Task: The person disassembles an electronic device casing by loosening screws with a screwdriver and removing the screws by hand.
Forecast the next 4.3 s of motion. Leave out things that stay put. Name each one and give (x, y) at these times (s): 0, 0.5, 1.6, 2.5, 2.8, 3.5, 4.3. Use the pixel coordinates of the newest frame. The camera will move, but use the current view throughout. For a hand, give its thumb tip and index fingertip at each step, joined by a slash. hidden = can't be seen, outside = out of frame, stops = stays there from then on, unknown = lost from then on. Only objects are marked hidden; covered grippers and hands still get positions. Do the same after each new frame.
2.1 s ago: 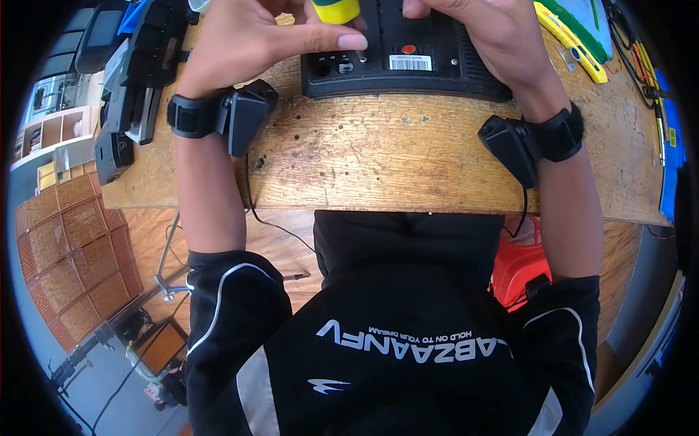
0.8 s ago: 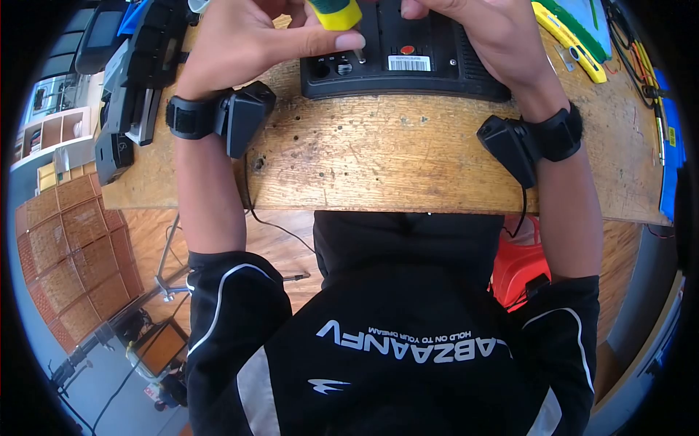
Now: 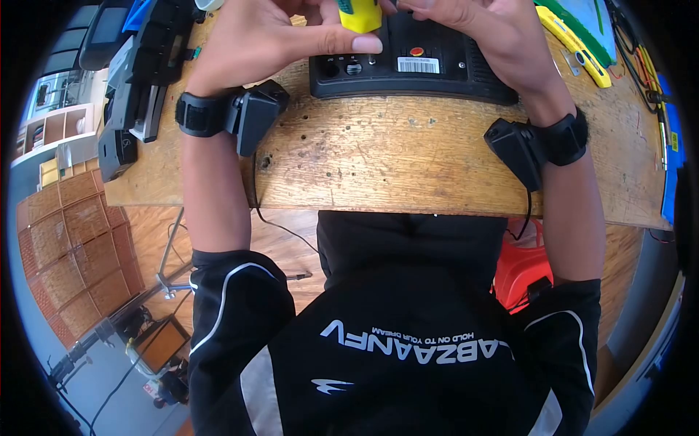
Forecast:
yellow and green screwdriver: (360, 16) (374, 4) outside outside outside outside outside
small silver screw: (371, 61) (371, 61) outside hidden hidden hidden hidden
left hand: (356, 50)/(371, 1) (360, 38)/(375, 15) outside (435, 7)/(437, 3) (434, 5)/(433, 2) (442, 2)/outside (426, 7)/(430, 1)
right hand: outside (397, 5)/outside outside outside outside outside outside

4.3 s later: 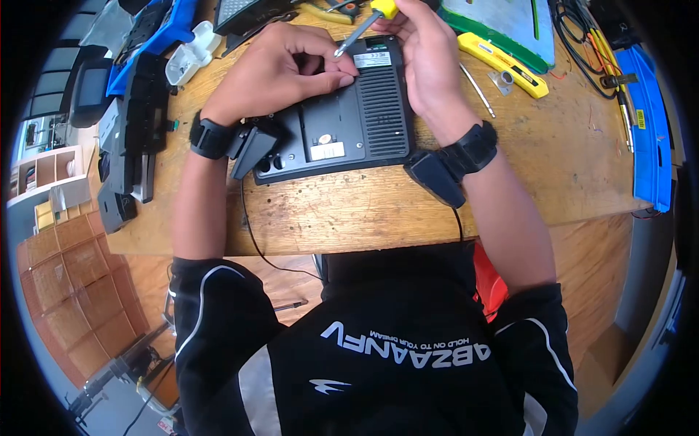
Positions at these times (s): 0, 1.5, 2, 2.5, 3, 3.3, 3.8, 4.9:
yellow and green screwdriver: (381, 9) (379, 19) (358, 31) (350, 28) (350, 31) (340, 37) (342, 37) hidden
left hand: (344, 81)/(348, 72) (334, 82)/(337, 71) (326, 78)/(337, 69) (325, 75)/(337, 70) (331, 75)/(337, 68) (346, 68)/(340, 58) (337, 61)/(333, 52) (349, 62)/(354, 40)
right hand: outside/(385, 1) outside (358, 16)/outside (351, 22)/outside (351, 31)/(360, 8) (329, 37)/(337, 2) (335, 44)/(332, 8) (339, 37)/(334, 0)

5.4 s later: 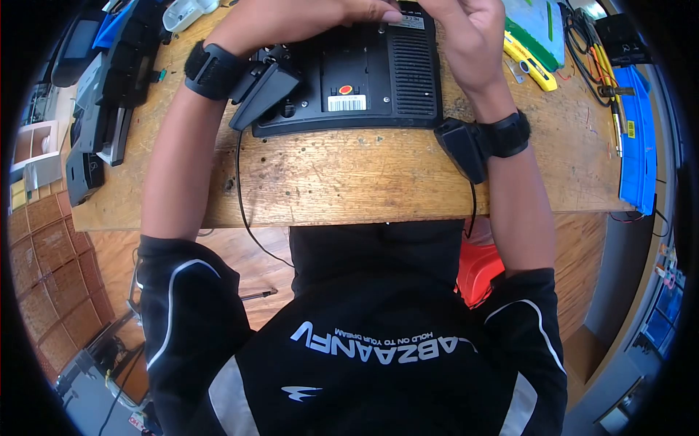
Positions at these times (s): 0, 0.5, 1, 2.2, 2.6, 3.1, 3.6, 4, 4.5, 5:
left hand: (401, 12)/outside (399, 19)/(399, 0) (397, 19)/(406, 4) (387, 11)/outside (407, 11)/(400, 6) (394, 11)/outside (394, 7)/outside (401, 7)/outside (397, 9)/outside (397, 14)/outside

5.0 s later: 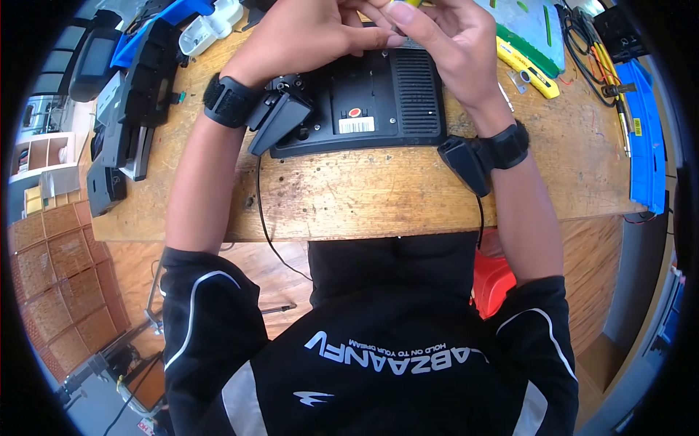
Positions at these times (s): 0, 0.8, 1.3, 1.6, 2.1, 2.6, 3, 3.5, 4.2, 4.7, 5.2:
yellow and green screwdriver: (410, 3) (366, 20) (376, 21) (429, 18) (476, 3) (475, 7) (473, 11) (467, 9) (374, 46) (340, 15) (282, 27)
left hand: (395, 39)/(392, 24) (398, 8)/outside (393, 18)/outside (397, 44)/(405, 33) (386, 53)/(386, 43) (324, 12)/(308, 18) (240, 58)/(238, 54) (212, 33)/(208, 62) (310, 84)/(317, 69) (303, 75)/(304, 60) (292, 49)/(293, 37)
right hand: (386, 10)/outside (381, 16)/outside (380, 19)/outside (392, 1)/outside outside outside outside/(450, 0) outside (352, 56)/(346, 33) (382, 21)/outside (393, 21)/outside

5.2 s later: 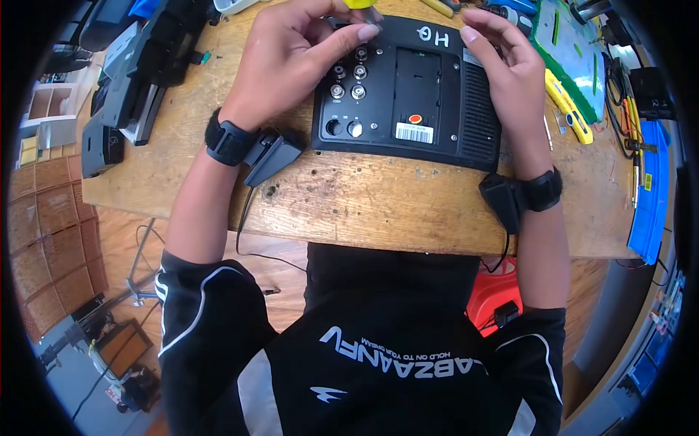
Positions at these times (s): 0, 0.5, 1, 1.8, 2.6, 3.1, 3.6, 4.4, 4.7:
yellow and green screwdriver: (359, 3) (365, 4) (368, 3) (386, 7) outside outside outside outside outside
left hand: (366, 31)/(367, 18) (359, 36)/(353, 31) (366, 34)/(361, 28) (375, 38)/(370, 26) (373, 42)/(371, 29) (373, 44)/(379, 32) (379, 50)/(381, 32) (371, 68)/(369, 30) (377, 65)/(385, 36)
right hand: (470, 34)/(470, 10) (463, 39)/(466, 24) (464, 36)/(462, 18) (431, 76)/(424, 23) (407, 100)/(377, 23) (411, 100)/(379, 25) (413, 95)/(383, 21) (408, 103)/(372, 20) (407, 103)/(371, 21)

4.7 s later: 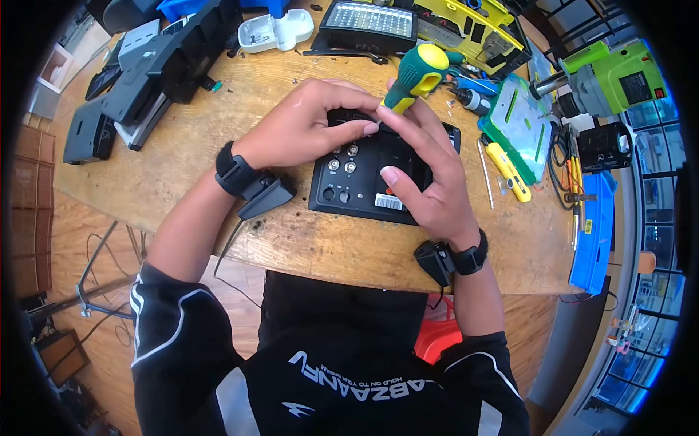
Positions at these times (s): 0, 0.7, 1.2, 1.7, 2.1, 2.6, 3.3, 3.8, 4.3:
yellow and green screwdriver: (408, 87) (407, 83) (400, 82) (384, 82) (401, 84) (405, 87) (406, 91) (418, 101) (478, 112)
small silver screw: (371, 125) (371, 125) (371, 125) (371, 125) (371, 125) (371, 125) (371, 125) (371, 125) (384, 132)
right hand: (389, 170)/(380, 109) (387, 174)/(380, 114) (386, 173)/(378, 114) (382, 176)/(374, 118) (385, 172)/(380, 112) (387, 174)/(379, 114) (387, 173)/(380, 114) (387, 170)/(379, 112) (469, 136)/(459, 95)

